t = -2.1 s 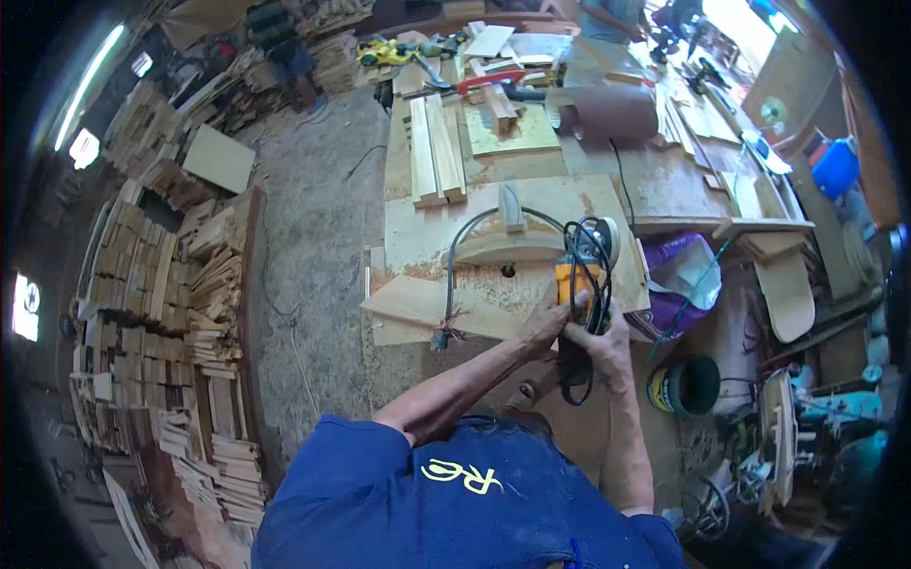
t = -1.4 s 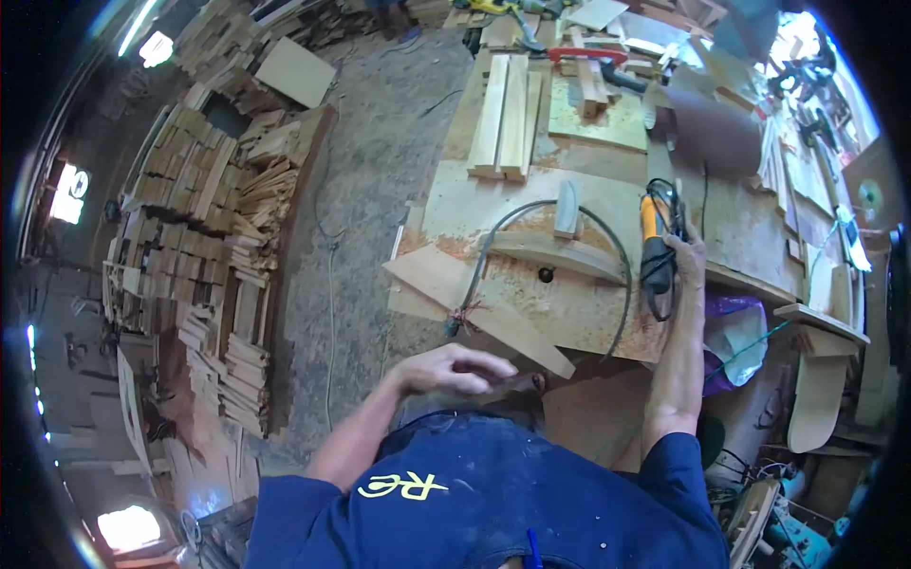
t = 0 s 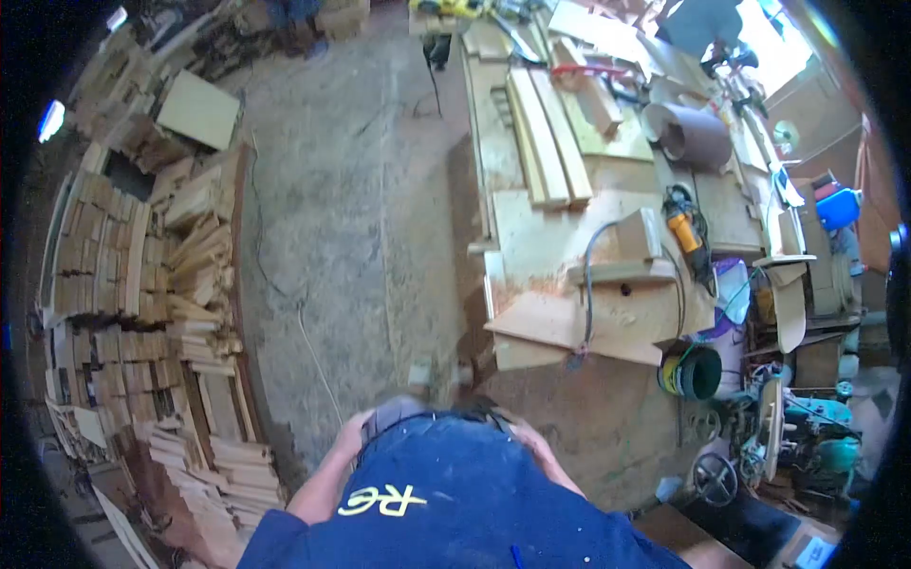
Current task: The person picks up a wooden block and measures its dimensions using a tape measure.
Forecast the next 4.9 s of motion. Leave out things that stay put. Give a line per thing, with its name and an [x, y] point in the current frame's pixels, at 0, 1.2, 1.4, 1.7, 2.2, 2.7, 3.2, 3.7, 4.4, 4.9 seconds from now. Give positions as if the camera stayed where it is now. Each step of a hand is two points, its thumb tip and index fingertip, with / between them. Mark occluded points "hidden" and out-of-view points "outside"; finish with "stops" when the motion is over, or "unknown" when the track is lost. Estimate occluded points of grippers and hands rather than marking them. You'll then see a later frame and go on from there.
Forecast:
blue and yellow tape measure: hidden [534, 2] [534, 2] [534, 2] [534, 2] [534, 2] [544, 1] [501, 65] [519, 127] [522, 134]
small louvered wooden block: [503, 107] [503, 107] [503, 107] [503, 107] [503, 107] [503, 107] [503, 107] [503, 107] [508, 110] [475, 116]
left hand: [372, 421]/[376, 409] [346, 282]/[351, 279] [351, 237]/[354, 234] [357, 179]/[355, 180] [464, 51]/[468, 46] [535, 6]/[541, 0] [546, 7]/[547, 4] [502, 64]/[506, 75] [499, 94]/[493, 96] [458, 104]/[459, 106]
right hand: [492, 419]/[490, 412] [391, 264]/[399, 261] [408, 192]/[415, 189] [485, 110]/[511, 87] [525, 136]/[551, 100] [523, 108]/[563, 91] [484, 75]/[508, 86] [489, 52]/[514, 68] [522, 122]/[521, 131] [533, 128]/[529, 138]

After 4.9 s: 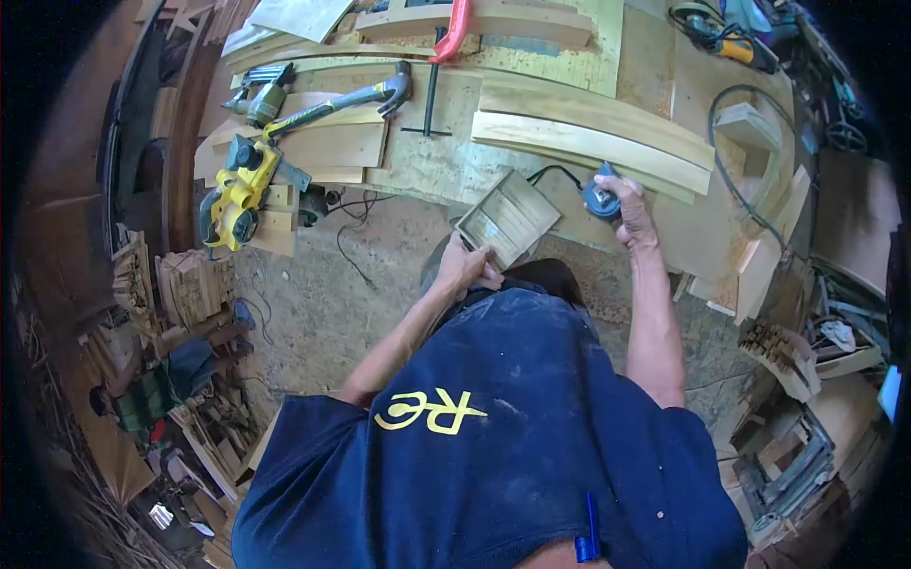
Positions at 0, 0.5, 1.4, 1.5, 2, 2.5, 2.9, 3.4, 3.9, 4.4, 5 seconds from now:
blue and yellow tape measure: [602, 196] [619, 246] [541, 230] [538, 225] [522, 200] [507, 205] [554, 214] [584, 226] [546, 195] stops
small louvered wooden block: [508, 220] [480, 191] [486, 196] [484, 206] [480, 245] [478, 246] [469, 233] [470, 203] [465, 214] stops
left hand: [490, 246]/[481, 236] [484, 221]/[495, 232] [453, 190]/[445, 183] [453, 202]/[449, 190] [466, 229]/[481, 205] [464, 222]/[486, 191] [453, 204]/[463, 186] [454, 179]/[457, 161] [452, 185]/[455, 172] [458, 184]/[446, 166] [459, 179]/[450, 155]
right hand: [600, 175]/[594, 178] [611, 243]/[621, 229] [529, 231]/[539, 215] [527, 228]/[539, 208] [509, 209]/[516, 188] [498, 220]/[494, 181] [552, 228]/[548, 191] [576, 231]/[579, 205] [536, 199]/[541, 180] [527, 203]/[531, 185] [531, 201]/[538, 182]

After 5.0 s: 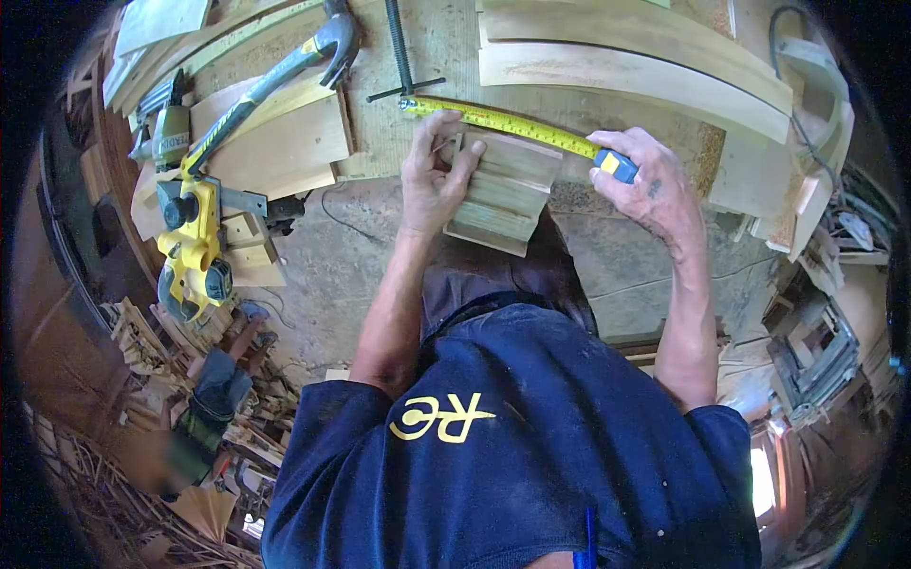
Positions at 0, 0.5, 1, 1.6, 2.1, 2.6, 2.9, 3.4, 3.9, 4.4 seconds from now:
blue and yellow tape measure: [615, 165] [607, 164] [603, 166] [604, 167] [629, 163] [634, 162] [631, 162] [621, 165] stops
small louvered wooden block: [503, 191] [478, 199] [451, 198] [453, 193] [500, 189] [510, 183] [501, 176] [505, 174] [511, 166] [506, 164]
left hand: [476, 146]/[454, 114] [460, 135]/[454, 106] [438, 125]/[447, 103] [436, 124]/[447, 103] [477, 142]/[450, 105] [485, 137]/[472, 122] [471, 122]/[468, 114] [473, 123]/[473, 126] [448, 97]/[475, 123] [443, 97]/[470, 127]
right hand: [598, 174]/[600, 139] [591, 172]/[595, 144] [587, 173]/[591, 145] [585, 176]/[588, 148] [613, 172]/[616, 142] [620, 169]/[624, 137] [615, 169]/[615, 135] [605, 170]/[603, 136] stops

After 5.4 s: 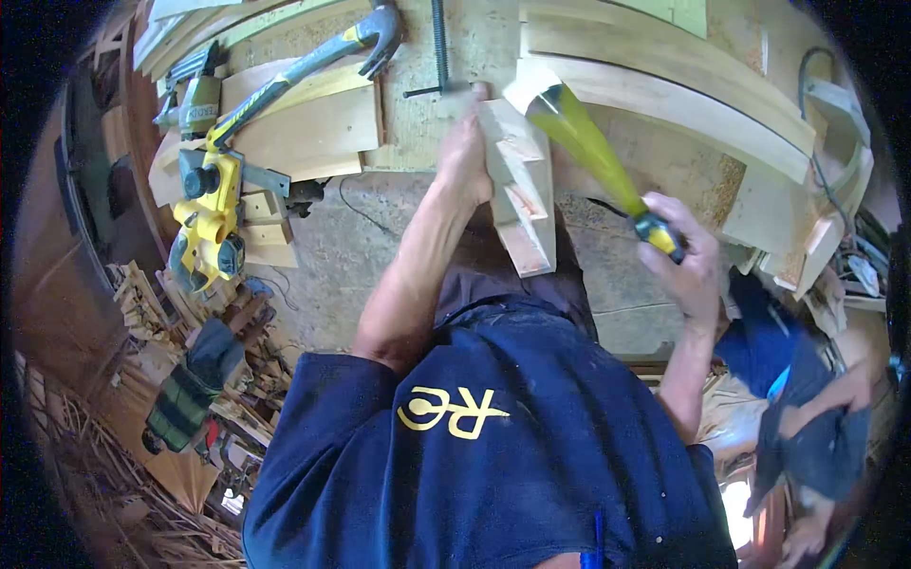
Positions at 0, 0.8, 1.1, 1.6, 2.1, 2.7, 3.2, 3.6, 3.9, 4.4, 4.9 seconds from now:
blue and yellow tape measure: [659, 236] [704, 298] [708, 301] [704, 310] [708, 316] [708, 321] [713, 317] [696, 324] [689, 299] [687, 260] [684, 255]
small louvered wooden block: [520, 185] [505, 139] [503, 136] [501, 135] [503, 130] [504, 124] [506, 125] [525, 159] [524, 209] [503, 164] [510, 187]
left hand: [477, 85]/[518, 106] [482, 102]/[510, 104] [478, 109]/[509, 112] [484, 99]/[509, 116] [484, 93]/[514, 111] [480, 90]/[517, 109] [482, 91]/[523, 112] [475, 80]/[524, 101] [537, 149]/[549, 156] [506, 143]/[492, 118] [508, 182]/[497, 147]
right hand: [644, 247]/[647, 204] [691, 306]/[695, 264] [698, 312]/[703, 265] [694, 315]/[699, 275] [695, 317]/[710, 279] [697, 318]/[715, 285] [697, 314]/[719, 283] [682, 331]/[702, 298] [669, 309]/[693, 270] [668, 269]/[686, 227] [663, 256]/[679, 218]

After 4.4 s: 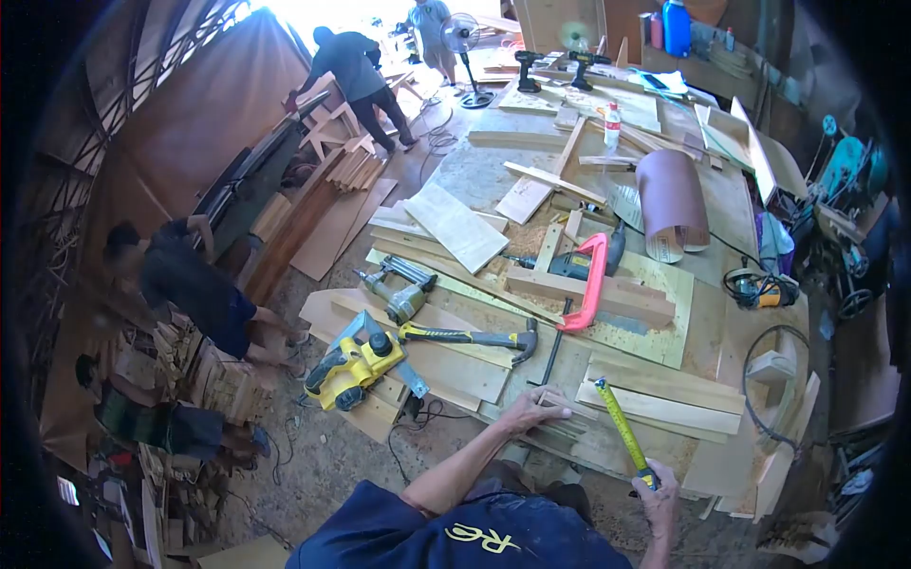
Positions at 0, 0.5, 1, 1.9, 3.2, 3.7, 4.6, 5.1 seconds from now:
blue and yellow tape measure: [648, 481] [644, 473] [630, 462] [607, 451] [608, 448] [609, 447] [612, 457] [597, 464]
small louvered wooden block: [562, 424] [564, 432] [561, 432] [545, 436] [547, 433] [548, 433] [554, 440] [547, 448]
left hand: [569, 412]/[564, 403] [565, 428]/[564, 414] [561, 430]/[560, 417] [561, 426]/[558, 416] [562, 423]/[560, 416] [563, 421]/[560, 413] [548, 448]/[545, 419] [538, 466]/[529, 428]
right hand: [635, 485]/[648, 464] [632, 473]/[642, 456] [618, 463]/[628, 442] [595, 454]/[605, 434] [597, 451]/[605, 429] [598, 450]/[606, 428] [600, 457]/[609, 440] [586, 465]/[593, 451]

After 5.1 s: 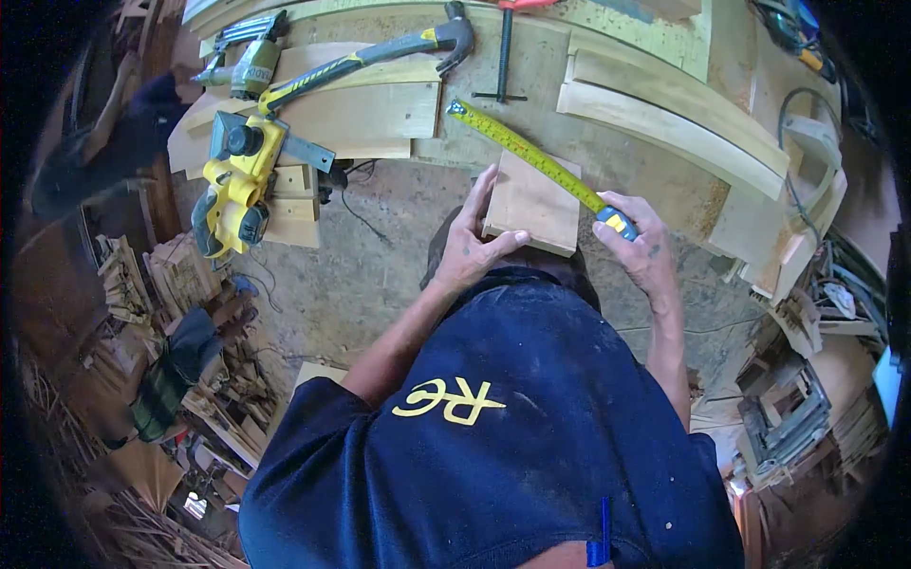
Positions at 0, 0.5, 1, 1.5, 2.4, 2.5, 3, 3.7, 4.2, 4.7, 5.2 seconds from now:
blue and yellow tape measure: [616, 223] [632, 179] [673, 188] [684, 222] [685, 228] [685, 228] [683, 231] [681, 227] [681, 229] [680, 232] [682, 224]
small louvered wooden block: [534, 201] [559, 173] [555, 174] [545, 189] [555, 211] [555, 211] [554, 211] [553, 207] [551, 207] [550, 207] [559, 185]
left hand: [529, 238]/[497, 169] [556, 181]/[538, 129] [548, 173]/[544, 154] [539, 176]/[529, 146] [548, 190]/[552, 172] [549, 191]/[553, 173] [549, 190]/[553, 179] [548, 186]/[550, 166] [546, 186]/[547, 175] [545, 172]/[546, 167] [546, 165]/[548, 152]
right hand: [600, 227]/[606, 199] [614, 178]/[619, 151] [659, 180]/[662, 162] [671, 225]/[677, 194] [675, 232]/[677, 205] [675, 233]/[677, 205] [674, 235]/[675, 207] [671, 231]/[674, 204] [671, 232]/[674, 205] [669, 235]/[673, 207] [667, 226]/[675, 196]

